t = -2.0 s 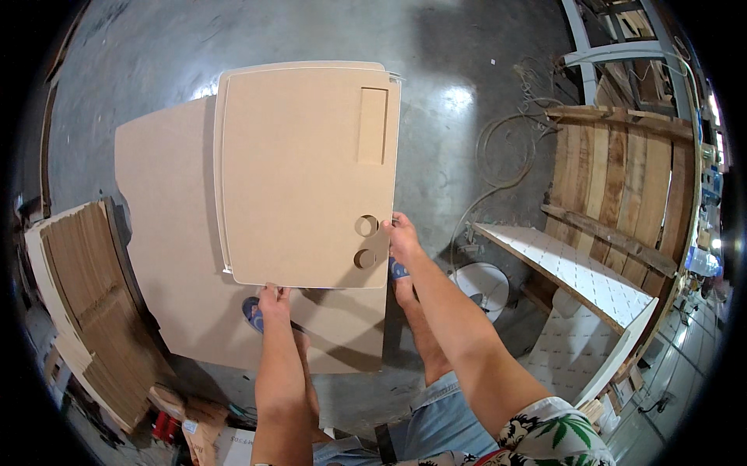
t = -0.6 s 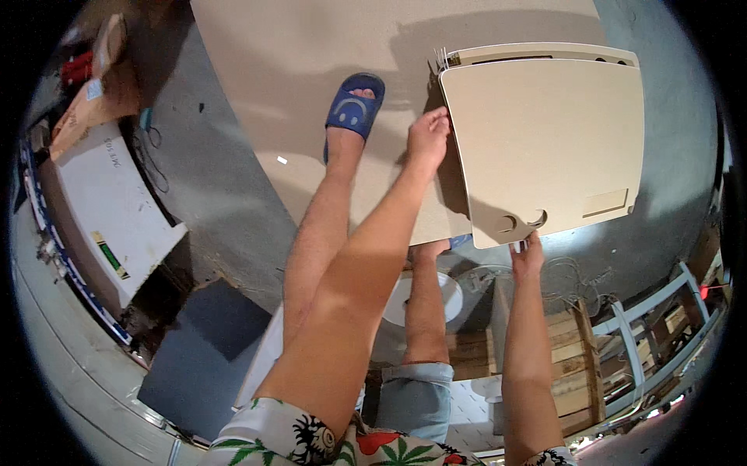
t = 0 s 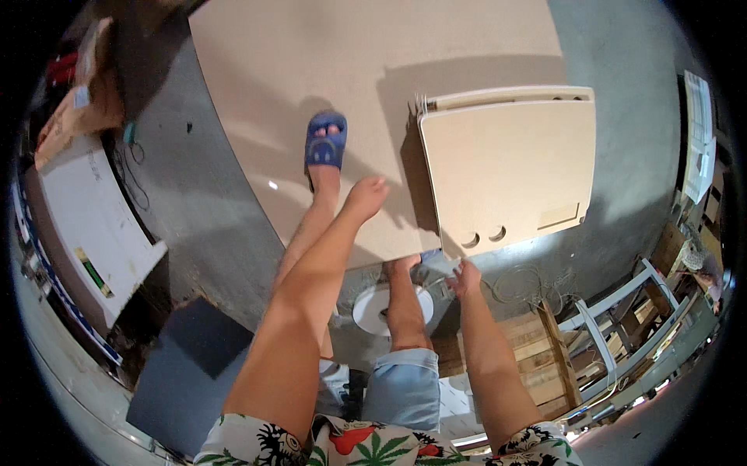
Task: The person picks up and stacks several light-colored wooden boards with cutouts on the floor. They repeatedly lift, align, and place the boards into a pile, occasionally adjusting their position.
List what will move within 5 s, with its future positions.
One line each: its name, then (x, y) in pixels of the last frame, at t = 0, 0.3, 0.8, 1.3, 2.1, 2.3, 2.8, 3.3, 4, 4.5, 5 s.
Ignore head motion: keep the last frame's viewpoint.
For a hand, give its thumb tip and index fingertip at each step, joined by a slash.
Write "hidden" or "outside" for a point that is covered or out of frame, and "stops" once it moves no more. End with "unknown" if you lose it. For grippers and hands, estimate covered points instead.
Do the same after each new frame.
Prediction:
left hand: (385, 186)/(380, 180) (302, 153)/(300, 152) (209, 238)/(212, 235) (177, 249)/(181, 242) (95, 225)/(100, 213) (83, 218)/(87, 216) (77, 183)/(82, 179) (73, 323)/(79, 319) (241, 376)/(256, 363) (299, 296)/(312, 288) (325, 310)/(334, 295)
right hand: (461, 258)/(459, 257) (419, 295)/(421, 293) (365, 279)/(368, 289) (327, 351)/(315, 354) (249, 317)/(253, 311) (165, 278)/(176, 270) (222, 314)/(220, 312) (251, 337)/(252, 334) (295, 294)/(301, 288) (414, 242)/(440, 253) (422, 230)/(451, 240)

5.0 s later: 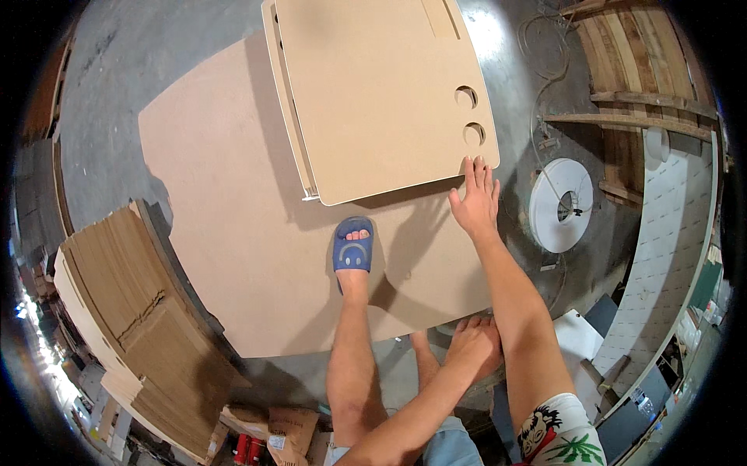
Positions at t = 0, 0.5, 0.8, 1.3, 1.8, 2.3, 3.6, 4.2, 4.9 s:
light wooden board with two round holes and a slot: (383, 93) (382, 94) (385, 94) (385, 80) (380, 72) (379, 72) (378, 75) (374, 76) (383, 76)
left hand: (497, 338)/(490, 320) (499, 321)/(490, 309) (498, 319)/(491, 305) (499, 312)/(499, 306) (490, 289)/(490, 287) (489, 289)/(488, 288) (501, 298)/(500, 296) (498, 294)/(494, 293) (503, 296)/(499, 293)
right hand: (456, 192)/(472, 157) (481, 164)/(488, 163) (487, 164)/(489, 161) (487, 163)/(486, 164) (483, 148)/(477, 157) (482, 150)/(480, 159) (472, 159)/(469, 160) (465, 155)/(460, 155) (470, 157)/(467, 157)

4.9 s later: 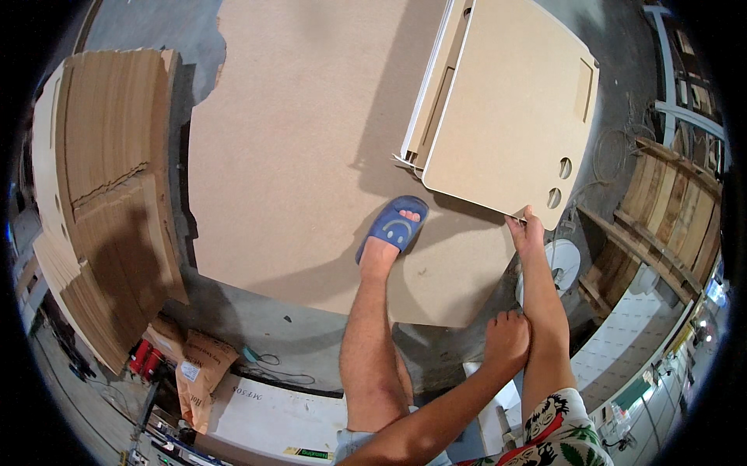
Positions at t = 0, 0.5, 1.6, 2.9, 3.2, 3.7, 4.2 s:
left hand: (523, 330)/(518, 326) (522, 328)/(516, 325) (520, 329)/(515, 325) (520, 327)/(514, 324) (520, 328)/(515, 325) (518, 329)/(511, 327) (527, 309)/(526, 301)
right hand: (528, 206)/(522, 203) (525, 204)/(519, 201) (523, 205)/(518, 201) (523, 204)/(516, 201) (524, 204)/(515, 201) (522, 207)/(513, 205) (540, 231)/(545, 244)

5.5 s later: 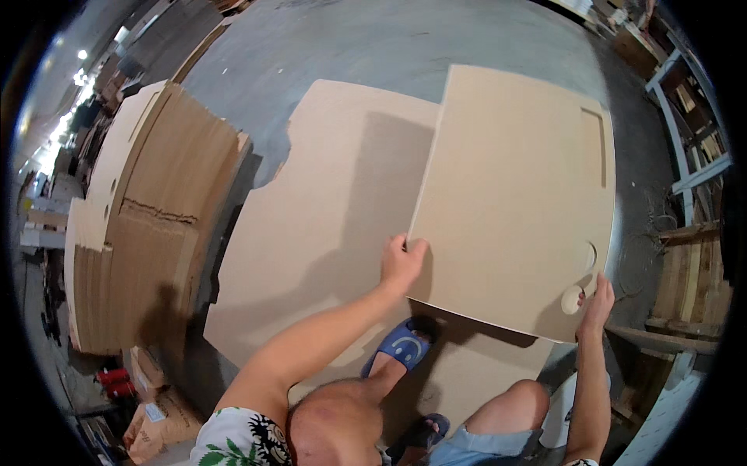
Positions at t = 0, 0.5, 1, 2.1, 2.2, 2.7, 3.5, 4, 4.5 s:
light wooden board with two round holes and a slot: (519, 200) (326, 222) (315, 239) (315, 244) (310, 249) (317, 249) (317, 249) (317, 249) hidden
light wooden board with two round holes and a slot: hidden (520, 220) (520, 220) (520, 220) (520, 220) (521, 220) (511, 209) (299, 194) (314, 260)
left hand: (419, 242)/(410, 246) (268, 271)/(270, 276) (265, 296)/(261, 295) (387, 267)/(382, 250) (394, 266)/(389, 250) (437, 230)/(429, 227) (385, 195)/(393, 202) (233, 246)/(253, 242) (220, 291)/(228, 301)
right hand: (600, 273)/(590, 278) (424, 240)/(421, 249) (390, 266)/(391, 268) (415, 276)/(414, 260) (432, 271)/(432, 255) (571, 287)/(581, 281) (585, 263)/(575, 258) (434, 294)/(447, 270) (370, 287)/(376, 287)

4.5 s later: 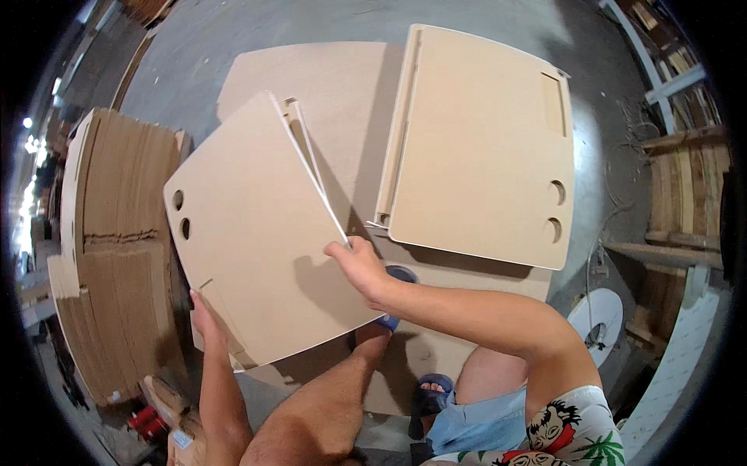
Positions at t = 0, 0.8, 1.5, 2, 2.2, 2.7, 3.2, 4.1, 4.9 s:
left hand: (193, 292)/(207, 300) (212, 289)/(221, 296) (319, 214)/(315, 199) (397, 238)/(390, 231) (402, 245)/(396, 233) (419, 260)/(413, 238) (412, 251)/(386, 228) (413, 254)/(384, 228) (403, 245)/(401, 237)
right hand: (327, 247)/(339, 246) (339, 268)/(355, 255) (462, 209)/(460, 190) (578, 228)/(573, 231) (570, 228)/(563, 232) (587, 216)/(578, 223) (584, 218)/(576, 229) (583, 221)/(573, 229) (583, 222)/(572, 235)

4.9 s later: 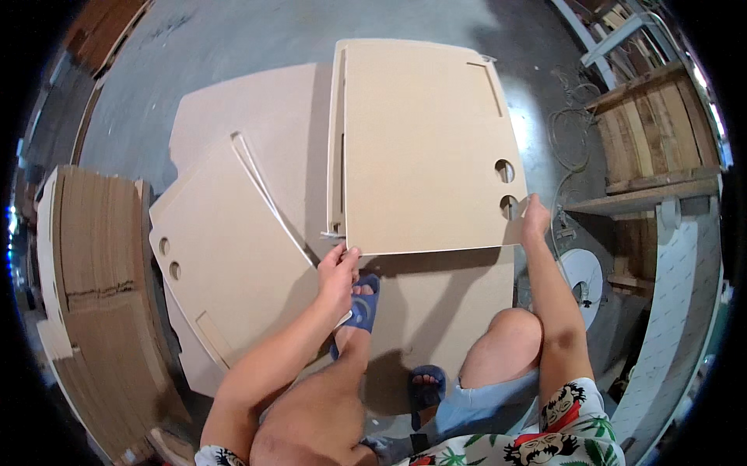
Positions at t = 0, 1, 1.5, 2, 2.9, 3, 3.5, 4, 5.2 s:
light wooden board with two round holes and a slot: (430, 146) (429, 141) (426, 143) (424, 143) (428, 143) (427, 143) (438, 136) (412, 88) (307, 74)
left hand: (359, 249)/(357, 244) (346, 238)/(341, 237) (337, 239)/(333, 242) (333, 238)/(336, 243) (334, 237)/(339, 241) (334, 237)/(339, 242) (329, 238)/(334, 242) (335, 235)/(343, 239) (322, 241)/(335, 247)
right hand: (534, 193)/(526, 208) (526, 194)/(519, 205) (516, 196)/(513, 200) (508, 196)/(509, 194) (520, 185)/(507, 188) (519, 184)/(506, 188) (543, 176)/(534, 181) (508, 197)/(496, 55) (162, 224)/(200, 88)

